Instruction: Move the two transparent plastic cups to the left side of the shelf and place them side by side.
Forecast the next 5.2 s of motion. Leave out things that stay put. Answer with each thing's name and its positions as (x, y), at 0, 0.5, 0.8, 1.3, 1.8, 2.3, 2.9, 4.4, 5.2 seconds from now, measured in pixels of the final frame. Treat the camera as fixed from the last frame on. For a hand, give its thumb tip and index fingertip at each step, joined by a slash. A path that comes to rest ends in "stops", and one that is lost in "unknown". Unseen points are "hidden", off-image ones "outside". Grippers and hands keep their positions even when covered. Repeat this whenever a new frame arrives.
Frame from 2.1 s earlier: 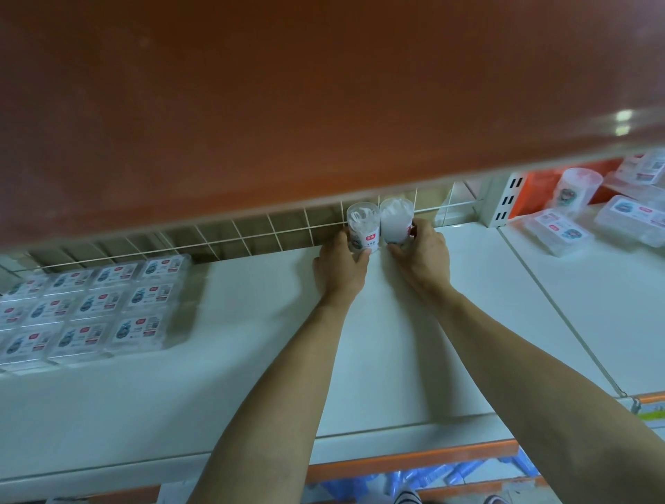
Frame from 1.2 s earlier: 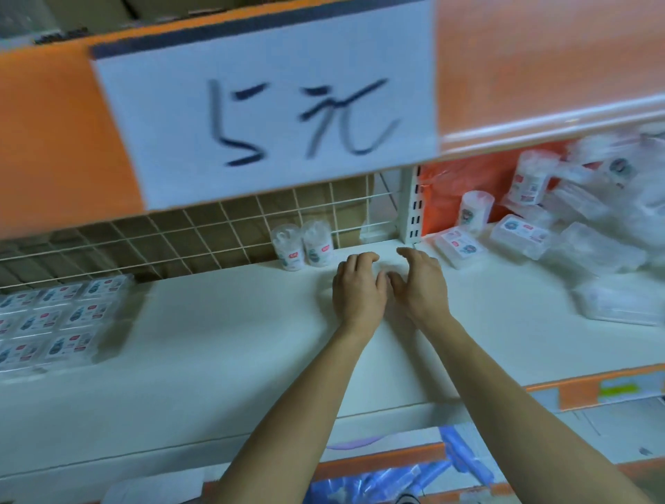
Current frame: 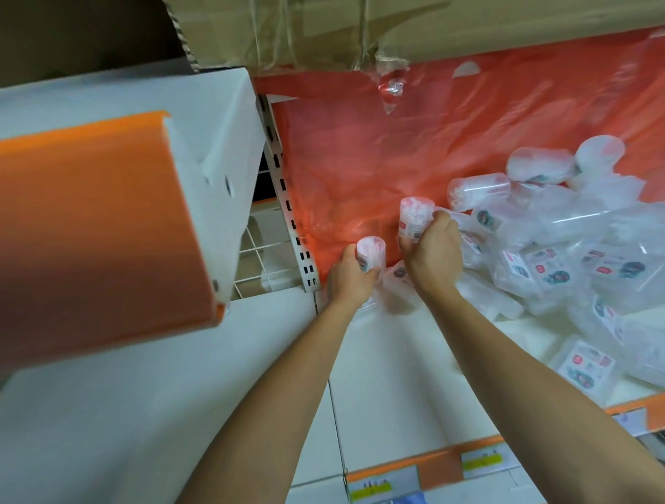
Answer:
clear plastic cup with label: (371, 257) (366, 249) (332, 260) (232, 298) (154, 352) (143, 347) (156, 348) (167, 330) (168, 331)
clear plastic cup with label: (416, 219) (406, 221) (364, 247) (279, 289) (229, 324) (204, 332) (203, 334) (205, 320) (204, 320)
left hand: (378, 268)/(362, 254) (372, 254)/(355, 245) (337, 256)/(328, 251) (244, 319)/(229, 290) (155, 368)/(153, 325) (153, 368)/(142, 332) (157, 369)/(138, 327) (169, 350)/(161, 329) (168, 350)/(160, 333)
right hand: (404, 233)/(435, 216) (399, 233)/(421, 218) (366, 253)/(379, 235) (256, 303)/(276, 285) (215, 336)/(235, 311) (193, 354)/(209, 334) (191, 358)/(209, 337) (195, 337)/(221, 320) (196, 338)/(219, 319)

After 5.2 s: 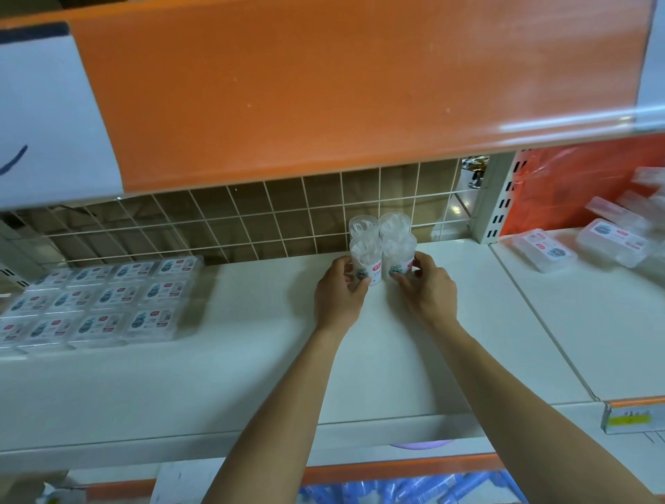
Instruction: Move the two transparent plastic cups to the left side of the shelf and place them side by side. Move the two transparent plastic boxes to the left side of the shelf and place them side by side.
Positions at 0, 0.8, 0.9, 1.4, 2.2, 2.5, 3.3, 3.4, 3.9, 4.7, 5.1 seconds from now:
clear plastic box with label: (544, 249) (544, 249) (544, 249) (544, 249) (544, 249) (544, 249) (544, 249) (543, 252) (550, 257) (529, 253) (443, 254)
clear plastic box with label: (614, 241) (614, 241) (614, 241) (614, 241) (614, 241) (614, 241) (614, 241) (607, 238) (590, 248) (597, 247) (510, 239)
left hand: (368, 278)/(353, 263) (367, 279)/(352, 263) (367, 279)/(353, 263) (367, 278)/(352, 262) (419, 273)/(421, 264) (500, 261)/(500, 245) (560, 274)/(544, 253) (562, 273)/(543, 254) (581, 271)/(541, 256) (530, 269)/(515, 244) (445, 276)/(426, 252)
right hand: (395, 270)/(409, 256) (395, 271)/(410, 257) (396, 271)/(411, 255) (396, 271)/(411, 254) (420, 282)/(439, 254) (496, 272)/(501, 250) (615, 276)/(620, 244) (614, 275)/(616, 250) (598, 282)/(605, 253) (609, 272)/(618, 233) (519, 270)/(533, 222)

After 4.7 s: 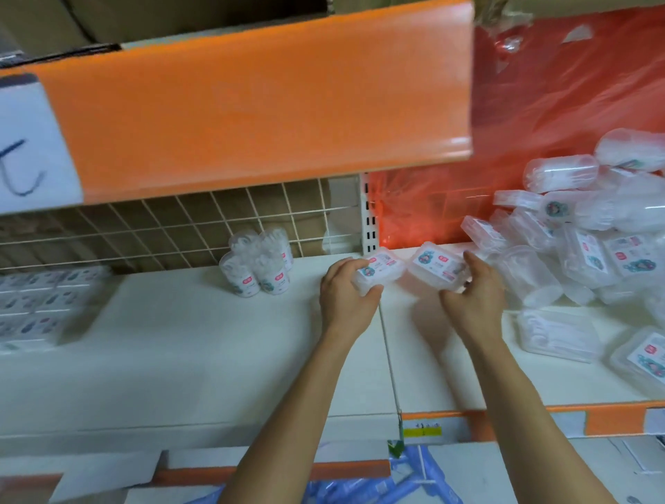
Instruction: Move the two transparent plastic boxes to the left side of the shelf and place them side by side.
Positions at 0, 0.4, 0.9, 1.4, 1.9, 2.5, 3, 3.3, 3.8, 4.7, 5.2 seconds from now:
clear plastic box with label: (378, 270) (277, 272) (104, 340) (43, 343) outside outside outside outside outside outside outside
clear plastic box with label: (437, 266) (342, 258) (176, 317) (109, 319) (53, 325) outside outside outside outside outside outside
left hand: (373, 286)/(364, 262) (271, 292)/(258, 270) (93, 358)/(93, 332) (35, 358)/(28, 337) outside outside outside outside outside outside outside
right hand: (441, 290)/(463, 252) (348, 288)/(366, 242) (186, 345)/(202, 294) (125, 335)/(129, 291) (72, 334)/(73, 292) outside outside outside outside outside outside

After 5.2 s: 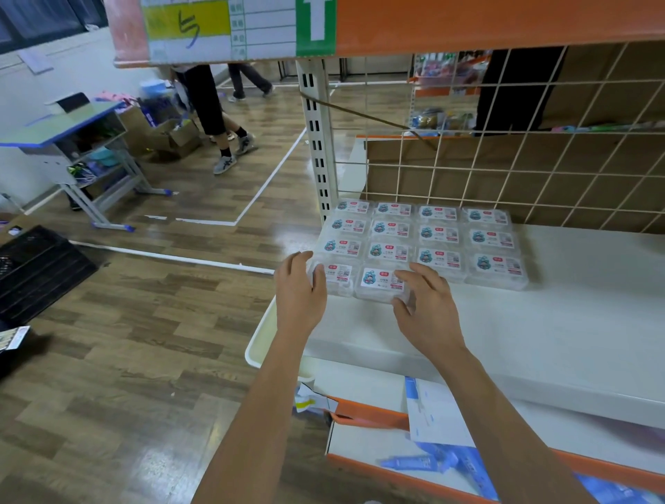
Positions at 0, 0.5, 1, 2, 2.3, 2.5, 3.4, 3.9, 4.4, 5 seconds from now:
left hand: (318, 266)/(308, 253) (337, 272)/(318, 251) (335, 272)/(316, 252) (495, 281)/(480, 263) outside/(649, 286) outside outside outside outside outside
right hand: (397, 300)/(399, 273) (399, 304)/(394, 279) (404, 302)/(395, 279) (510, 312)/(508, 277) outside outside outside outside outside outside

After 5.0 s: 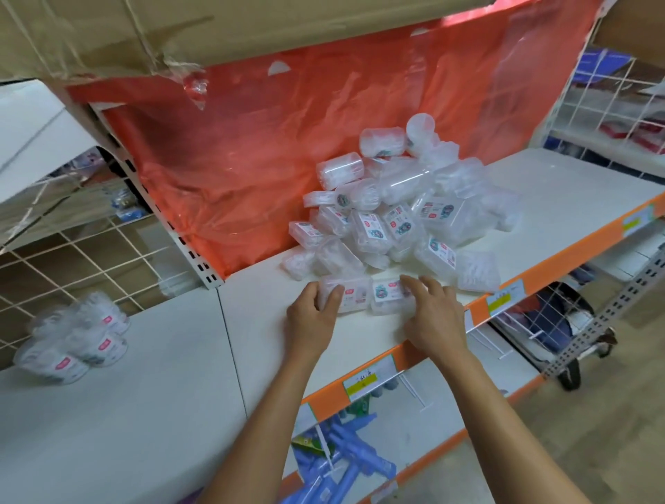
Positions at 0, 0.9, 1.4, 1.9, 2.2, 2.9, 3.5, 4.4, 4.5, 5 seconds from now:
clear plastic box with label: (345, 294) (200, 349) outside outside outside outside outside outside outside outside
clear plastic box with label: (392, 294) (265, 332) (26, 484) outside outside outside outside outside outside outside
left hand: (341, 289)/(330, 300) (200, 369)/(171, 335) outside outside outside outside outside outside outside outside
right hand: (417, 318)/(405, 275) (279, 351)/(271, 299) outside/(31, 438) outside outside outside outside outside outside outside

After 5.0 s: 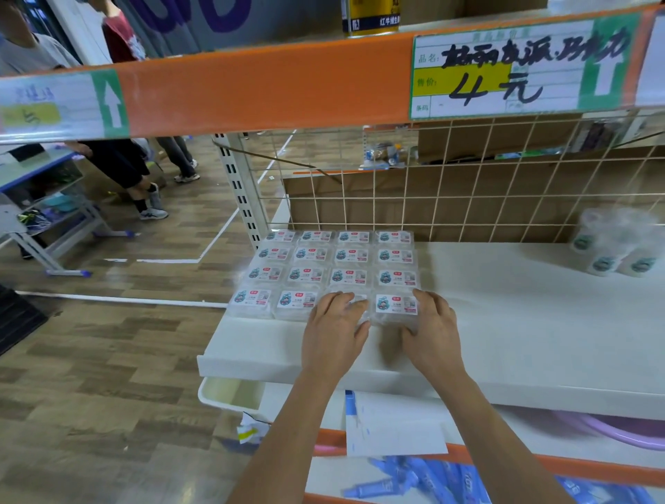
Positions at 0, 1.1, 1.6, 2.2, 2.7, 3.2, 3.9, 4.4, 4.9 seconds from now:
left hand: (366, 325)/(365, 304) outside outside outside outside outside outside outside outside
right hand: (412, 328)/(413, 290) outside outside outside outside outside outside outside outside

